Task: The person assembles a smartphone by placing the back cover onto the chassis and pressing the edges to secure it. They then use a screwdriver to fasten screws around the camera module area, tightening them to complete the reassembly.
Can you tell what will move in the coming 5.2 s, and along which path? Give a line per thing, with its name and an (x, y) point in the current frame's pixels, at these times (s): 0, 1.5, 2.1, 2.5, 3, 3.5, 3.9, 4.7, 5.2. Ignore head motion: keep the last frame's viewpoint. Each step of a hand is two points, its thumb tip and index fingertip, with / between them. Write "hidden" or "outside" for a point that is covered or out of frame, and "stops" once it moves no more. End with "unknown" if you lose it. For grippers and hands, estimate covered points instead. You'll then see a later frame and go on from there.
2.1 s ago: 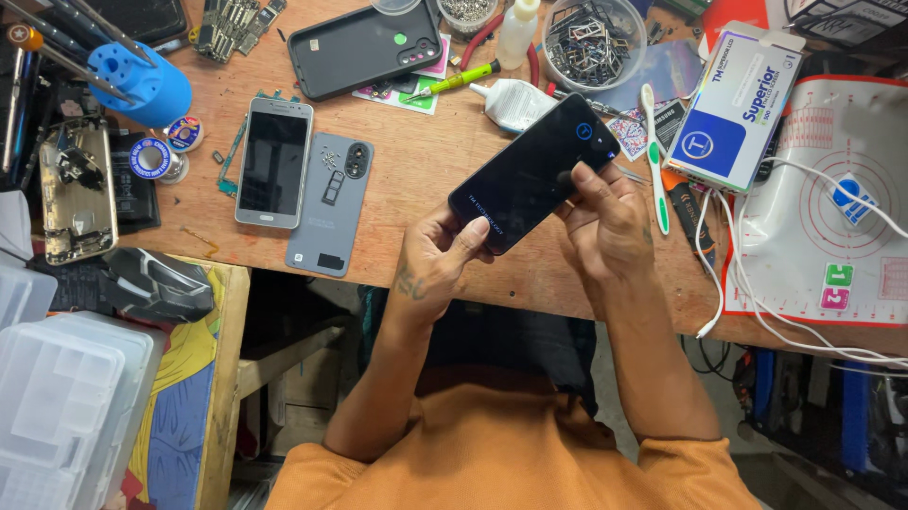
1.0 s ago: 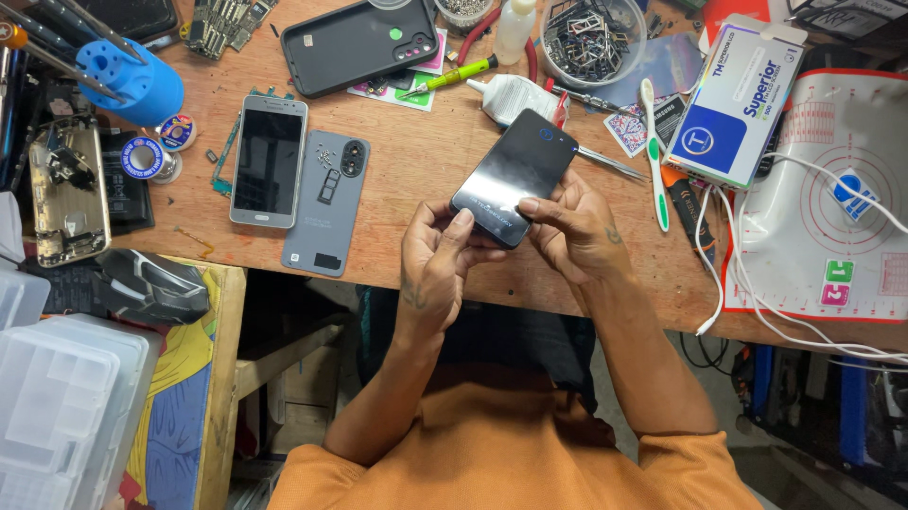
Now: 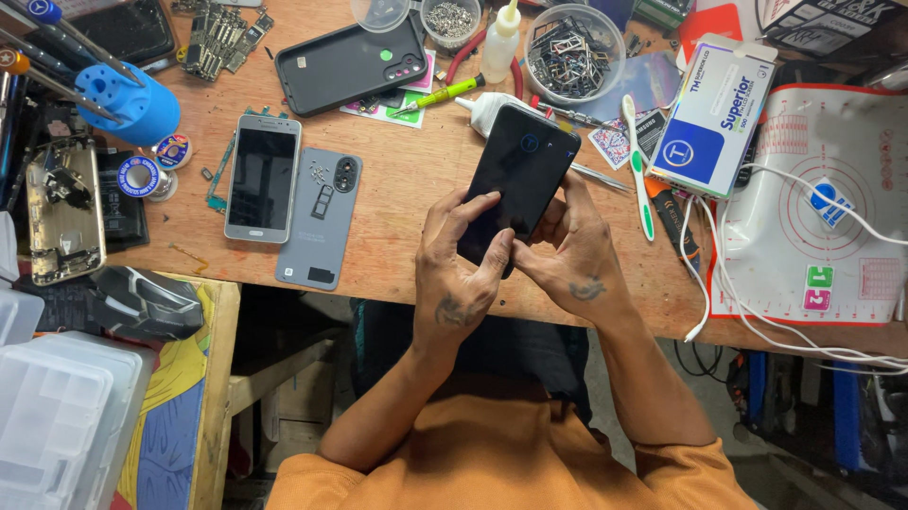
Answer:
black smartphone with exposed battery: (516, 188) (492, 214) (503, 245) (488, 243) (472, 242) (337, 258) (281, 279) (308, 272) (344, 231)
gray phone back cover: (319, 220) (319, 220) (319, 220) (319, 220) (319, 220) (319, 220) (317, 223) (341, 236) (342, 231)
small black SIM tray: (322, 201) (322, 201) (322, 201) (322, 201) (322, 201) (322, 201) (322, 201) (377, 182) (414, 170)
left hand: (510, 235)/(494, 196) (472, 236)/(488, 199) (490, 266)/(505, 214) (475, 252)/(492, 222) (462, 262)/(481, 237) (350, 275)/(354, 243) (291, 289)/(294, 255) (292, 290)/(316, 242) (363, 273)/(334, 206)
right hand: (504, 240)/(533, 164) (477, 303)/(503, 177) (528, 195)/(522, 176) (524, 190)/(512, 177) (495, 262)/(495, 228) (396, 213)/(389, 173) (344, 241)/(336, 163) (387, 224)/(366, 215) (415, 176)/(429, 166)

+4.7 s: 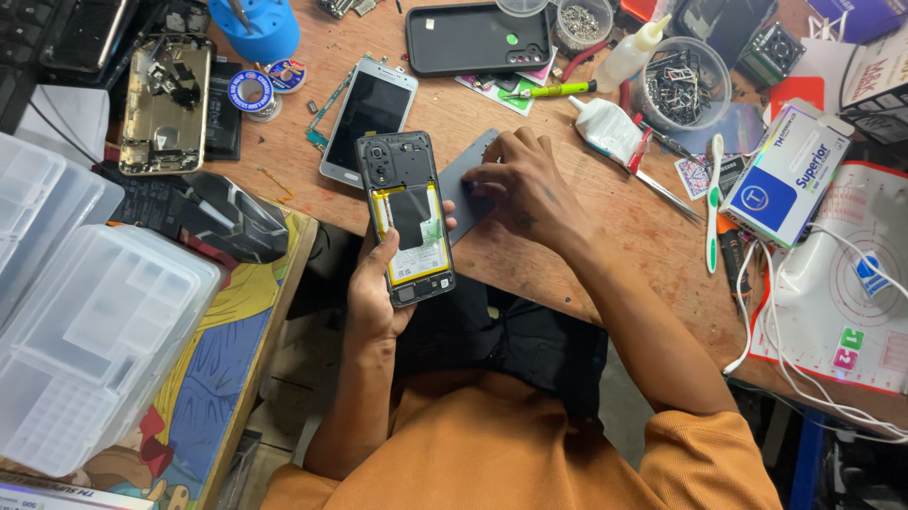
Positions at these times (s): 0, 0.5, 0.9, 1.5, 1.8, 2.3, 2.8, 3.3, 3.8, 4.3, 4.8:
black smartphone with exposed battery: (406, 218) (458, 187) (504, 211) (513, 218) (513, 217) (513, 218) (512, 220) (510, 222) (466, 194) (469, 208) (455, 209)
gray phone back cover: (461, 190) (492, 180) stops
small black SIM tray: (487, 153) (530, 148) (562, 129) (542, 145) (543, 147) (541, 160) (542, 171) hidden hidden hidden hidden
left hand: (391, 230)/(417, 191) (467, 231)/(453, 160) (499, 267)/(504, 200) (499, 273)/(522, 214) (499, 271)/(523, 214) (497, 270)/(525, 212) (498, 269)/(525, 212) (501, 271)/(525, 214) (469, 239)/(453, 162) (463, 232)/(477, 178) (456, 210)/(475, 187)
right hand: (478, 194)/(463, 179) (525, 154)/(541, 148) (561, 130)/(570, 107) (541, 152)/(538, 129) (542, 154)/(539, 133) (537, 178)/(533, 145) (548, 198)/(539, 166) (546, 201)/(539, 181) (568, 101)/(562, 95) (687, 146)/(686, 136) (651, 161)/(667, 142)

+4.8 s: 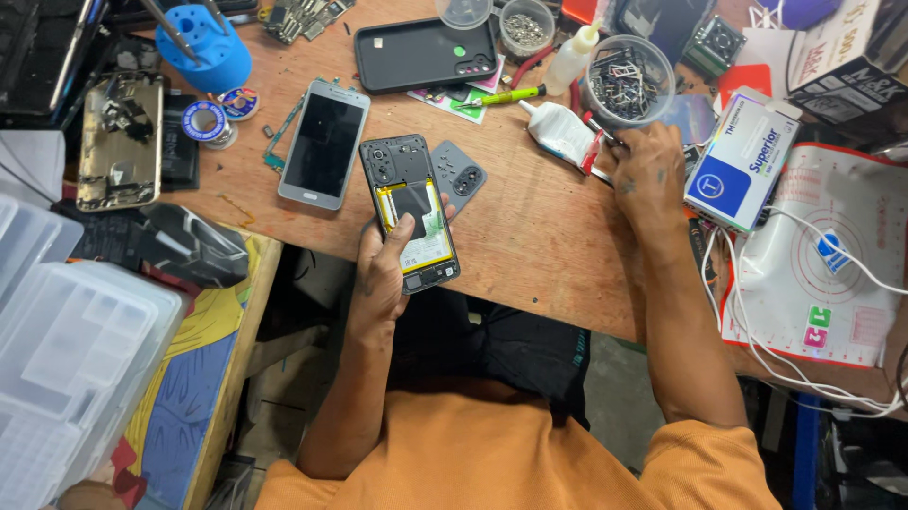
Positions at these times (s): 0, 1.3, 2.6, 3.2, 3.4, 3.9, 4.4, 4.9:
black smartphone with exposed battery: (410, 214) (406, 209) (416, 212) (428, 219) (450, 227) (502, 219) (501, 217) (492, 228)
precision screwdriver with red cap: (610, 139) (480, 108) (480, 110) (494, 107) (520, 105) (604, 101) (569, 111) (498, 121)
left hand: (410, 214)/(429, 191) (395, 203)/(418, 193) (408, 205)/(427, 190) (421, 214)/(434, 204) (441, 221)/(443, 215) (498, 213)/(495, 175) (532, 244)/(482, 170) (520, 242)/(485, 188)
right hand: (605, 155)/(618, 135) (473, 123)/(510, 64) (465, 126)/(503, 66) (479, 122)/(525, 64) (505, 116)/(560, 63) (569, 112)/(649, 60) (542, 125)/(610, 67) (482, 136)/(521, 61)

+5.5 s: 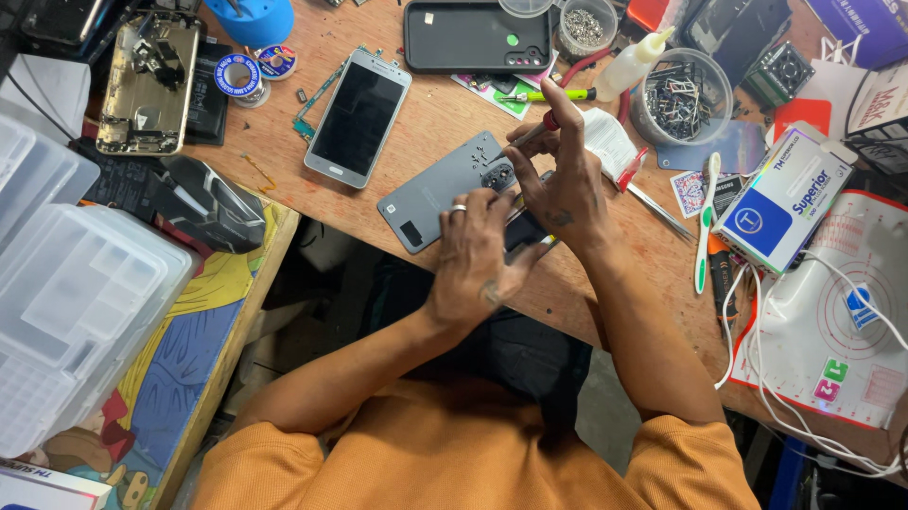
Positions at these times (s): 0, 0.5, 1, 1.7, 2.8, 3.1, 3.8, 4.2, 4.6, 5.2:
precision screwdriver with red cap: (525, 139) (541, 142) (575, 153) (602, 173) (608, 181) (604, 183) (569, 182) (563, 185) (551, 179) hidden
left hand: (543, 251)/(508, 199) (485, 179)/(484, 158) (524, 183)/(517, 178) (542, 198)/(537, 191) (549, 209)/(544, 193) (519, 209)/(521, 175) (540, 254)/(514, 198) (542, 257)/(516, 201) (546, 252)/(517, 202) (535, 267)/(518, 205)
right hand: (507, 154)/(554, 82) (520, 153)/(575, 85) (548, 165)/(617, 106) (571, 182)/(656, 125) (574, 190)/(660, 135) (574, 187)/(656, 137) (543, 192)/(598, 134) (541, 197)/(588, 138) (549, 182)/(558, 133) (534, 160)/(536, 139)

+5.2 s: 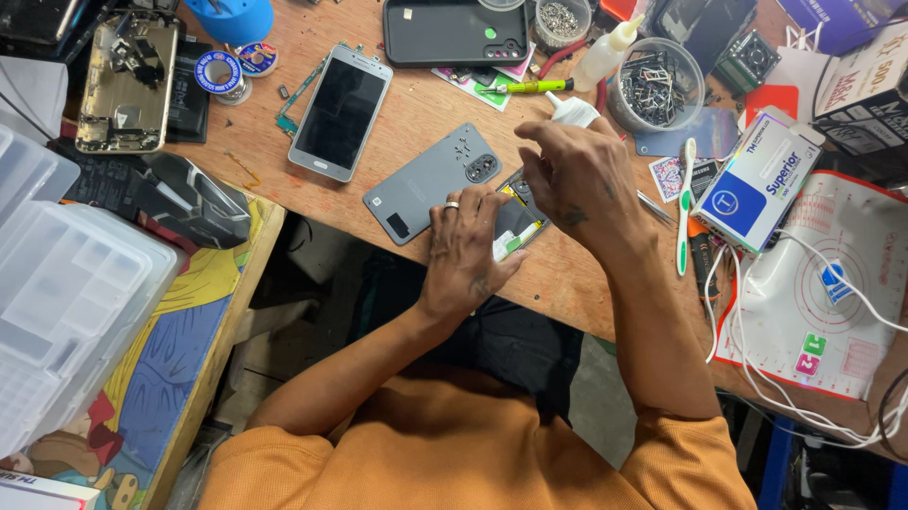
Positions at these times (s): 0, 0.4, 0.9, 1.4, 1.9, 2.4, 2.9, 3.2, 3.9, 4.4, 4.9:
precision screwdriver with red cap: hidden hidden hidden (538, 170) (541, 171) (555, 181) (555, 151) (516, 150) (502, 128) (519, 133) (514, 132)
left hand: (525, 259)/(505, 197) (523, 259)/(506, 198) (523, 261)/(507, 199) (523, 260)/(506, 203) (526, 263)/(506, 202) (517, 197)/(494, 158) (450, 207)/(447, 187) (450, 216)/(441, 192) stops
right hand: (519, 151)/(521, 130) (523, 155)/(526, 139) (516, 153)/(532, 148) (513, 174)/(531, 142) (514, 178)/(536, 142) (535, 182)/(567, 136) (535, 157)/(575, 102) (504, 149)/(527, 99) (485, 129)/(502, 83) (506, 135)/(532, 86) (499, 135)/(520, 89)

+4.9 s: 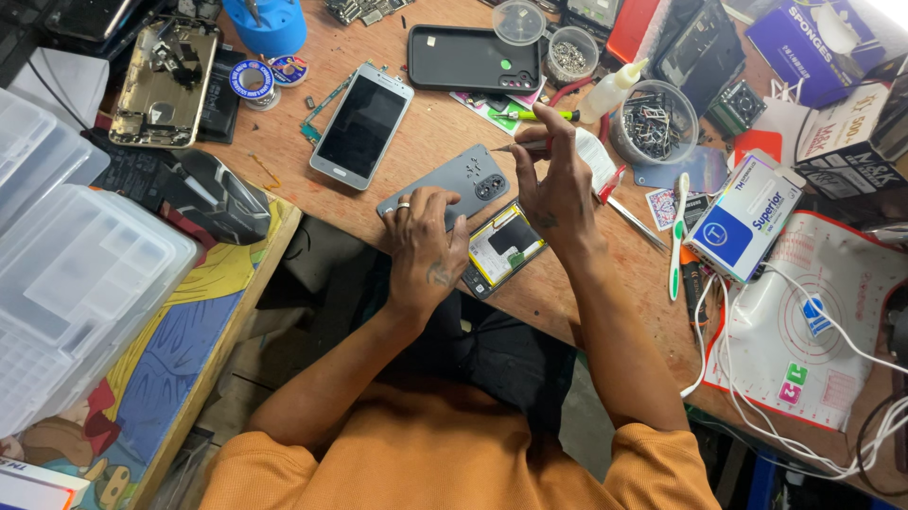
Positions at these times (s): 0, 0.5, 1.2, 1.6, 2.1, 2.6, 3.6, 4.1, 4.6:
precision screwdriver with red cap: (531, 146) (546, 142) (585, 147) (621, 180) (620, 194) (618, 196) (593, 214) (597, 214) (602, 216)
left hand: (463, 222)/(453, 201) (475, 184)/(472, 174) (500, 143)/(490, 144) (551, 202)/(547, 207) (544, 208)/(539, 219) (542, 208)/(542, 217) (528, 211)/(532, 206) (536, 218)/(538, 216) (537, 225)/(539, 213)
right hand: (515, 149)/(540, 107) (534, 145)/(565, 101) (567, 145)/(611, 104) (604, 177)/(656, 142) (602, 189)/(652, 156) (600, 193)/(648, 159) (575, 215)/(611, 179) (578, 214)/(616, 180) (584, 213)/(625, 178)

